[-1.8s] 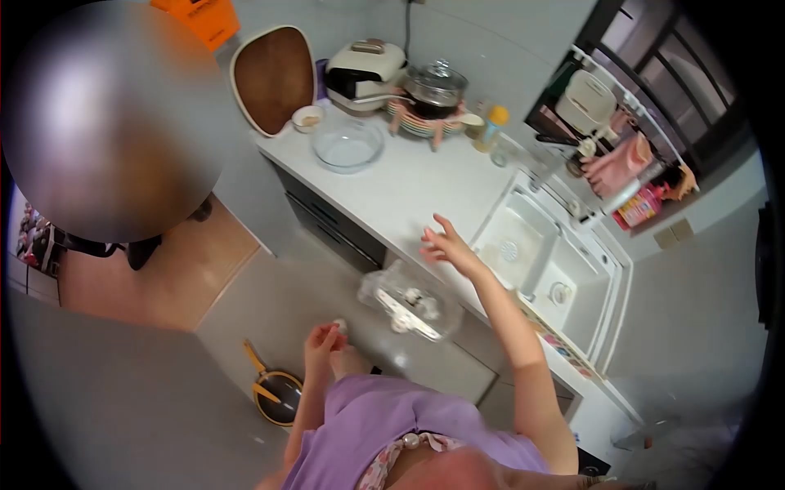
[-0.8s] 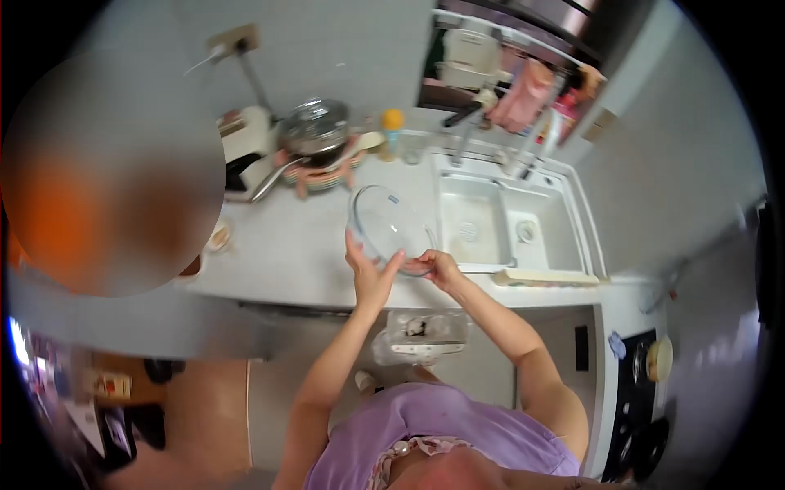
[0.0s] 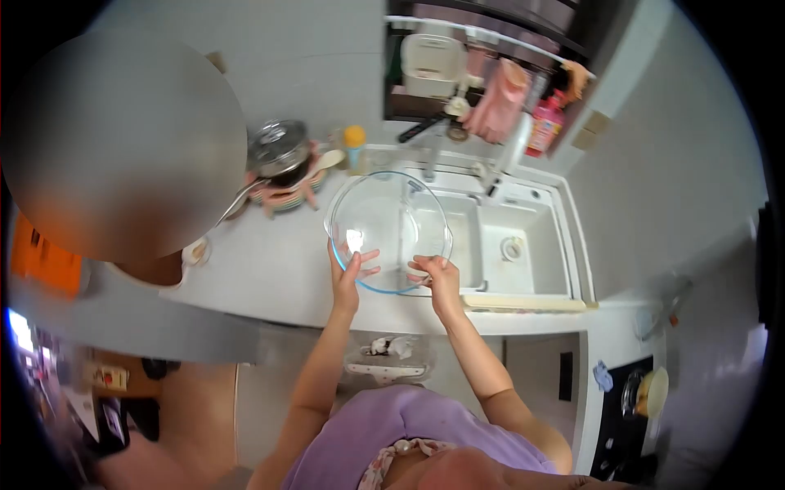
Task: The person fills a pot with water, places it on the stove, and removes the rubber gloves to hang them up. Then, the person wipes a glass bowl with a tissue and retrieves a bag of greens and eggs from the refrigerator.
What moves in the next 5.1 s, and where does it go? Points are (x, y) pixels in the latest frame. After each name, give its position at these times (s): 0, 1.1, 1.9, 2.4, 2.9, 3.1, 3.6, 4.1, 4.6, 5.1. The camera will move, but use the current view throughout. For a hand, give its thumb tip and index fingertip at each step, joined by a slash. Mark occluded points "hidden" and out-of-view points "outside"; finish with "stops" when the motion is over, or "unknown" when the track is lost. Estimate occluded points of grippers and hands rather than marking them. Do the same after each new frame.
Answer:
clear glass bowl: (389, 232) (136, 368) (184, 341) (211, 339) (249, 307) (257, 284) (255, 259) stops
white tissue: hidden (143, 270) (222, 323) (244, 373) (307, 306) (295, 297) (287, 266) (315, 284) (305, 299) (196, 294)
left hand: (358, 256)/(333, 228) (144, 393)/(142, 377) (184, 350)/(179, 325) (200, 345)/(202, 319) (235, 324)/(231, 304) (241, 307)/(235, 293) (244, 276)/(236, 270) (237, 281)/(228, 281) (225, 395)/(220, 392) (198, 388)/(195, 384)
right hand: (424, 259)/(417, 263) (155, 271)/(157, 269) (217, 322)/(217, 319) (245, 374)/(244, 370) (299, 302)/(318, 307) (290, 292)/(305, 292) (284, 262)/(294, 263) (312, 277)/(323, 285) (311, 302)/(311, 302) (201, 298)/(198, 294)

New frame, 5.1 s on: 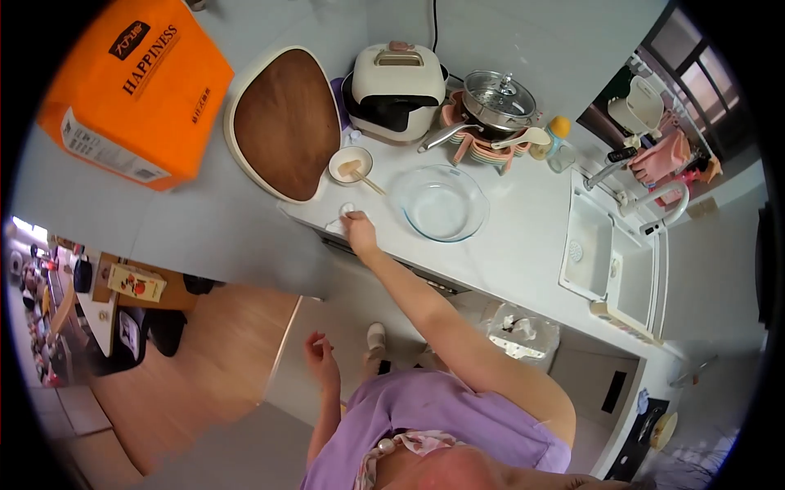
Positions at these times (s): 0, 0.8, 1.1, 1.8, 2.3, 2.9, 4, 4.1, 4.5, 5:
white tissue: (341, 219) (365, 238) (469, 274) (553, 213) (544, 295) (507, 257) hidden hidden hidden hidden
left hand: (325, 340)/(319, 333) (351, 272)/(354, 265) (369, 271)/(374, 264) (538, 232)/(548, 221) (541, 289)/(550, 284) (501, 283)/(505, 257) (195, 415)/(198, 415) (167, 413)/(173, 412) unknown
right hand: (348, 227)/(343, 220) (370, 259)/(365, 250) (471, 297)/(466, 285) (551, 222)/(551, 215) (532, 306)/(531, 299) (499, 275)/(499, 263) (229, 317)/(235, 313) (153, 314)/(155, 315) unknown

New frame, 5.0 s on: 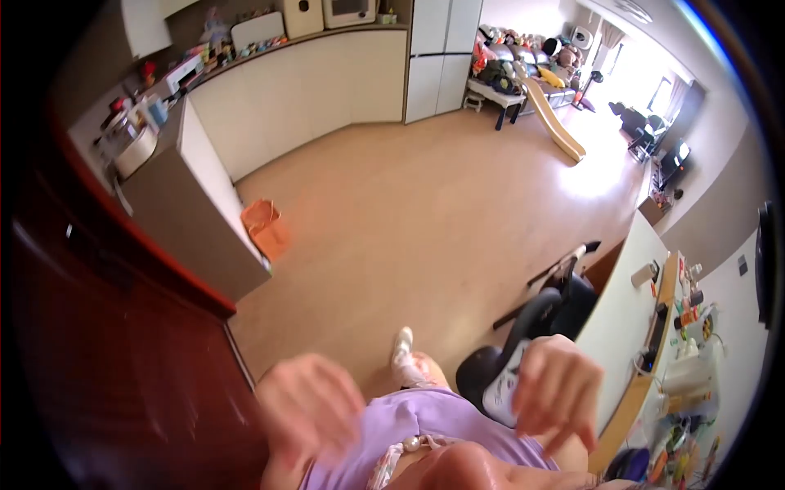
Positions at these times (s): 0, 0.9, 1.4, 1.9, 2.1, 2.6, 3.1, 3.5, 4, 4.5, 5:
white refrigerator door with condiment racks: (429, 26) (429, 26) (429, 26) (429, 26) (429, 26) (419, 12) (427, 12) (404, 15) (377, 20) (419, 8) (419, 8)
white refrigerator door with black dispenser: (464, 24) (464, 24) (464, 24) (464, 24) (464, 24) (458, 14) (463, 15) (495, 26) (498, 29) (488, 14) (488, 14)
left hand: (299, 462)/(319, 448) (394, 104)/(391, 100) (428, 94)/(421, 98) (438, 51)/(436, 56) (435, 46)/(435, 55) (433, 48)/(433, 52) (441, 49)/(442, 56) (439, 73)/(436, 74) (420, 68)/(416, 69) (440, 54)/(440, 55) (431, 24)/(426, 18)
right hand: (596, 441)/(546, 445) (471, 48)/(454, 50) (479, 48)/(476, 48) (472, 39)/(469, 43) (465, 43)/(462, 49) (455, 45)/(447, 53) (464, 49)/(458, 56) (495, 59)/(491, 60) (505, 68)/(502, 71) (441, 20)/(438, 24) (447, 26)/(447, 26)

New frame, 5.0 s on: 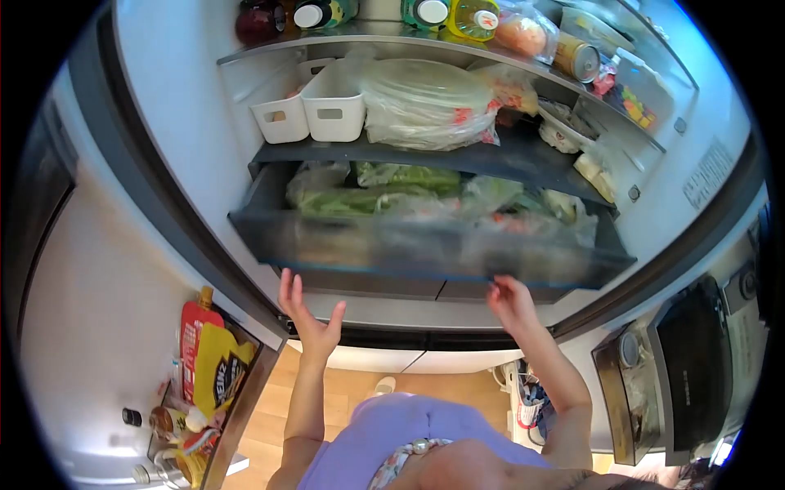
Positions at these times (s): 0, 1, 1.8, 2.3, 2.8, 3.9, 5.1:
wide dark crisper drawer: (423, 251) (416, 298) (416, 298) (416, 298) (416, 298) (452, 244) (423, 187)
clear bag of leafy greens: (356, 202) (332, 179) (463, 216) (331, 351) (322, 345) (358, 253) (318, 294)
long vegetable bag with red print: (423, 214) (423, 214) (423, 214) (423, 214) (427, 187) (424, 196) hidden
left hand: (342, 301)/(297, 275) (332, 346)/(320, 327) (424, 403)/(409, 318) (378, 405)/(348, 337) (354, 390)/(334, 331) (385, 304)/(361, 271) (346, 341)/(315, 309)
right hand: (499, 278)/(499, 281) (360, 196)/(353, 185) (496, 286)/(491, 248) (463, 252)/(430, 215) (476, 226)/(469, 216) (535, 256)/(576, 225) (279, 103)/(281, 93)

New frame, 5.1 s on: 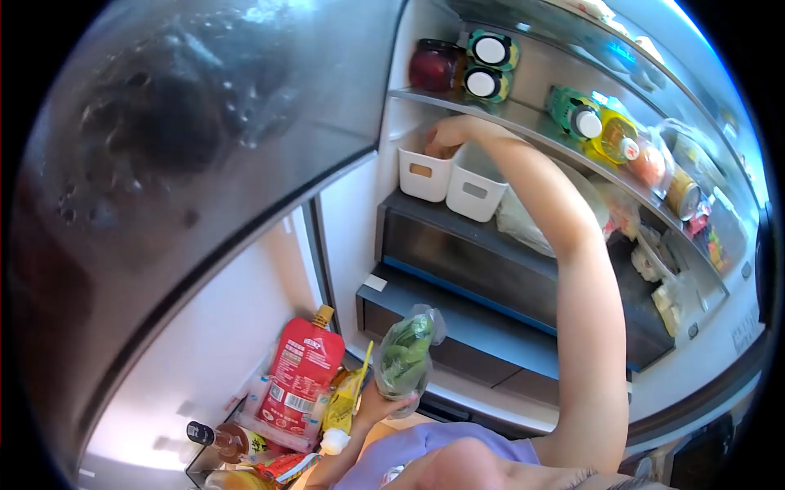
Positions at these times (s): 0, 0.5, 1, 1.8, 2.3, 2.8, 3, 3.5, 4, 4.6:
white refrigerator door with condiment racks: (196, 282) (196, 282) (196, 282) (196, 282) (196, 282) (196, 282) (196, 282) (196, 282) (168, 280) (411, 277)
white refrigerator door with black dispenser: (693, 451) (693, 451) (693, 451) (693, 451) (693, 451) (693, 451) (693, 451) (693, 451) hidden (667, 475)
clear bag of leafy greens: (407, 352) (396, 353) (395, 352) (397, 357) (403, 365) (383, 459) outside (138, 475) outside outside
pair of brown eggs: hidden hidden hidden (437, 139) (467, 141) (531, 448) outside hidden hidden hidden
left hand: (417, 401)/(397, 363) (412, 400)/(390, 368) (413, 399)/(389, 365) (413, 402)/(391, 369) (413, 414)/(399, 375) outside/(388, 459) outside/(326, 483) outside/(162, 451) outside/(182, 469) outside
right hand: (426, 160)/(427, 149) (425, 181)/(431, 169) (431, 165)/(435, 158) (429, 145)/(431, 145) (456, 119)/(443, 131) (553, 427)/(516, 429) outside unknown

